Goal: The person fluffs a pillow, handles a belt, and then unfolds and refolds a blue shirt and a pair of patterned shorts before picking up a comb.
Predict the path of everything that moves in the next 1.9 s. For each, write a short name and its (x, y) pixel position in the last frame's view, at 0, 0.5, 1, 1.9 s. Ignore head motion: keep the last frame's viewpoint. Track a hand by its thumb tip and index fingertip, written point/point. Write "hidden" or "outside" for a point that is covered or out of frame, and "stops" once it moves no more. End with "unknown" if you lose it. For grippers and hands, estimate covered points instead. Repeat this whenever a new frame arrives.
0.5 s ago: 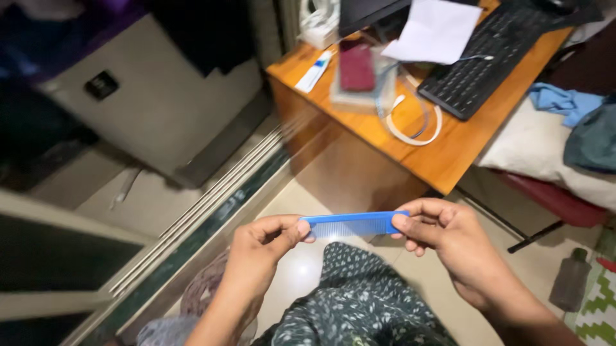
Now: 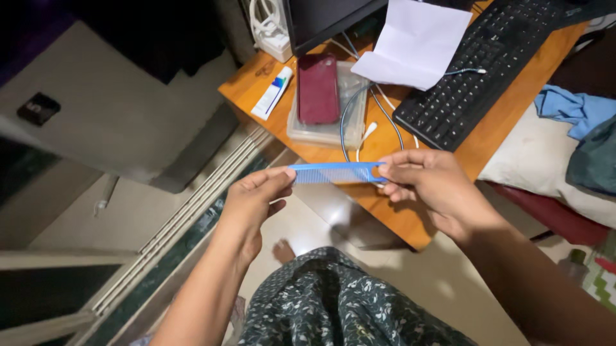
blue plastic comb: (337, 173) (317, 92) (324, 91) hidden
left hand: (290, 176)/(293, 173) (287, 109)/(285, 98) (279, 153)/(278, 146) outside
right hand: (388, 169)/(382, 168) (357, 105)/(352, 93) (376, 116)/(367, 112) outside

